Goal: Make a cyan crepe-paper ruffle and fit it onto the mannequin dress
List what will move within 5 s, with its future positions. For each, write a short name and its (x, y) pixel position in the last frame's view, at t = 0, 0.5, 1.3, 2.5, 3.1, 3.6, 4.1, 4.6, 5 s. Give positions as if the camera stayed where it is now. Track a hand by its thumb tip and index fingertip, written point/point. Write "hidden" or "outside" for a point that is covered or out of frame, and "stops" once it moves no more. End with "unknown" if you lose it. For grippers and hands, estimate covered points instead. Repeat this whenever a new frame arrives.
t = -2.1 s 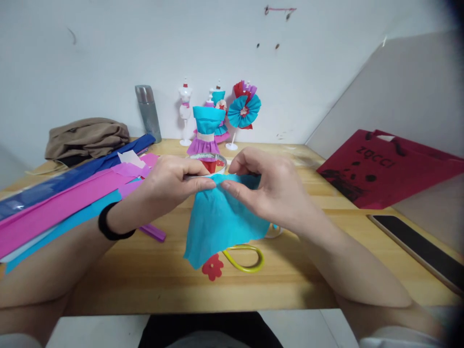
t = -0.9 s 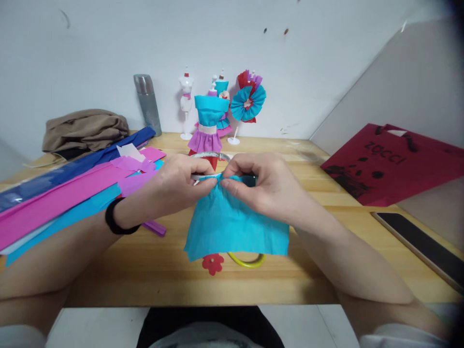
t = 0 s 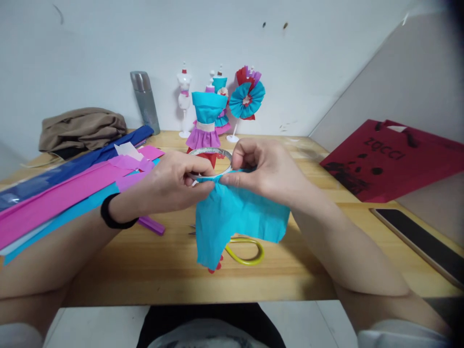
cyan crepe-paper sheet: (233, 213) (225, 210) (227, 215) (240, 208) (266, 180) (259, 182) (252, 198) (239, 213) (230, 211)
thin roll of double-sided tape: (212, 162) (212, 163) (210, 163) (226, 155) (258, 101) (248, 111) (232, 132) (212, 160) (203, 156)
left hand: (211, 182)/(203, 193) (210, 179)/(199, 191) (209, 177)/(197, 190) (222, 178)/(227, 166) (235, 184)/(228, 183) (221, 171)/(219, 175) (202, 147)/(207, 132) (211, 173)/(206, 183) (208, 174)/(197, 190)
right hand: (220, 178)/(240, 172) (225, 177)/(233, 178) (224, 179)/(229, 187) (224, 171)/(241, 173) (264, 129)/(278, 132) (254, 135)/(271, 136) (240, 150)/(254, 152) (219, 175)/(226, 178) (216, 176)/(211, 168)

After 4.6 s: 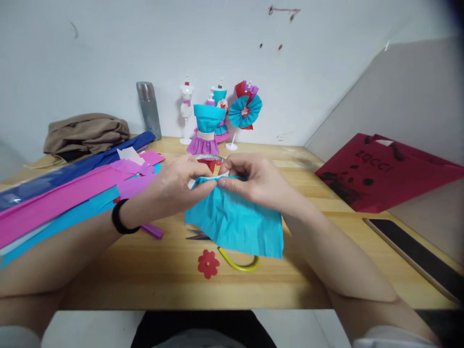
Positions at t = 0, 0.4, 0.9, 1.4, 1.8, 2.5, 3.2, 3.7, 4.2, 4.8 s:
cyan crepe-paper sheet: (236, 218) (227, 216) (226, 209) stops
left hand: (210, 179)/(205, 189) (207, 180)/(196, 195) (204, 173)/(198, 186) (202, 173)/(197, 189) (204, 174)/(197, 189) (209, 177)/(202, 191) (206, 174)/(198, 187) (209, 176)/(199, 189) (213, 179)/(197, 193) (210, 176)/(191, 189)
right hand: (218, 181)/(224, 185) (214, 182)/(210, 174) (217, 174)/(223, 160) (222, 176)/(226, 183) (221, 177)/(224, 182) (220, 176)/(229, 178) (219, 180)/(225, 186) (219, 179)/(229, 182) (216, 182)/(230, 189) (218, 185)/(231, 188)

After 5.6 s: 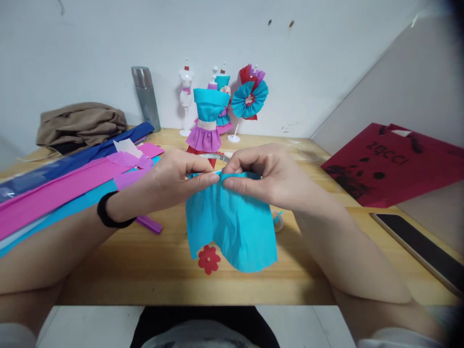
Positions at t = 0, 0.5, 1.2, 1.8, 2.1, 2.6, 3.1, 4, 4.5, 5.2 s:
cyan crepe-paper sheet: (231, 218) (234, 222) (232, 218) (233, 212) (232, 211) (234, 213) (231, 215) (226, 208) (224, 203) (199, 180)
left hand: (215, 175)/(199, 190) (216, 176)/(198, 191) (219, 182)/(198, 195) (213, 173)/(198, 186) (211, 173)/(199, 185) (214, 176)/(199, 188) (215, 177)/(202, 189) (212, 172)/(199, 185) (210, 169)/(196, 184) (181, 128)/(179, 149)
right hand: (214, 184)/(230, 187) (215, 181)/(234, 178) (216, 182)/(236, 168) (222, 177)/(237, 173) (226, 175)/(236, 175) (225, 179)/(232, 185) (223, 178)/(237, 177) (219, 173)/(240, 170) (222, 170)/(231, 171) unknown

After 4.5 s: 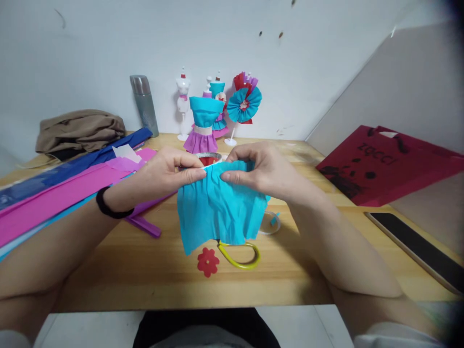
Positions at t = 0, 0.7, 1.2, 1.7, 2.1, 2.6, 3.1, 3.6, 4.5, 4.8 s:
cyan crepe-paper sheet: (220, 205) (195, 183) (195, 192) (198, 202) (207, 200) (212, 204) (211, 208) (217, 207) (215, 204) (215, 203)
thin roll of double-sided tape: (208, 159) hidden hidden hidden (206, 161) (209, 163) (210, 171) (210, 168) (207, 165) (206, 164)
left hand: (206, 173)/(194, 187) (178, 135)/(176, 154) (203, 145)/(191, 165) (202, 155)/(187, 175) (202, 172)/(193, 185) (203, 172)/(196, 185) (203, 179)/(197, 188) stops

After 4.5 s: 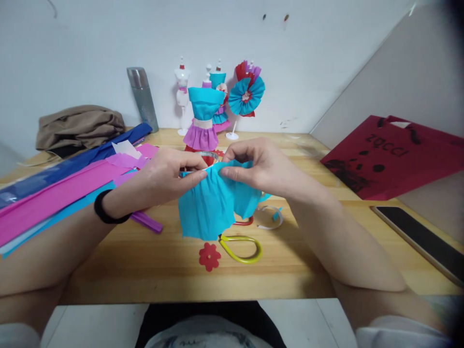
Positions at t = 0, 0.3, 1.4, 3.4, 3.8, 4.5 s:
cyan crepe-paper sheet: (216, 199) (216, 198) (218, 199) (209, 203) (194, 158) (203, 191)
left hand: (206, 172)/(202, 181) (205, 173)/(200, 181) (207, 173)/(204, 182) (200, 153)/(184, 173) (155, 103)/(145, 138) (195, 142)/(187, 157)
right hand: (221, 170)/(227, 174) (222, 175)/(232, 175) (218, 171)/(226, 171) (229, 135)/(214, 146) unknown

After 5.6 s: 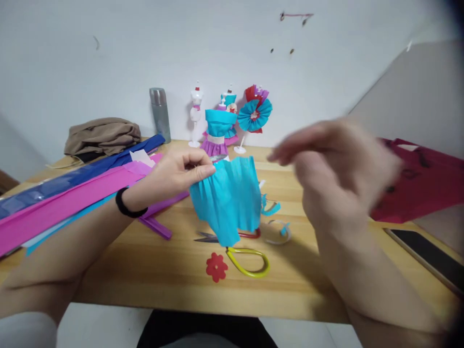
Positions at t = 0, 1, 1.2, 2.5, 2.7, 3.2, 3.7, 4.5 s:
cyan crepe-paper sheet: (228, 197) (231, 202) (232, 202) (230, 202) (231, 202) (231, 202) (230, 204) (226, 209)
left hand: (217, 169)/(204, 181) (224, 179)/(212, 184) (223, 177)/(211, 185) (225, 183)/(214, 187) (225, 183)/(215, 188) (227, 186)/(215, 189) (223, 187)/(212, 191) (219, 179)/(214, 189)
right hand: (284, 156)/(260, 162) (226, 179)/(236, 180) (230, 178)/(240, 177) (226, 182)/(235, 185) (227, 180)/(238, 185) (226, 181)/(243, 186) (223, 181)/(235, 184) (225, 187)/(246, 197)

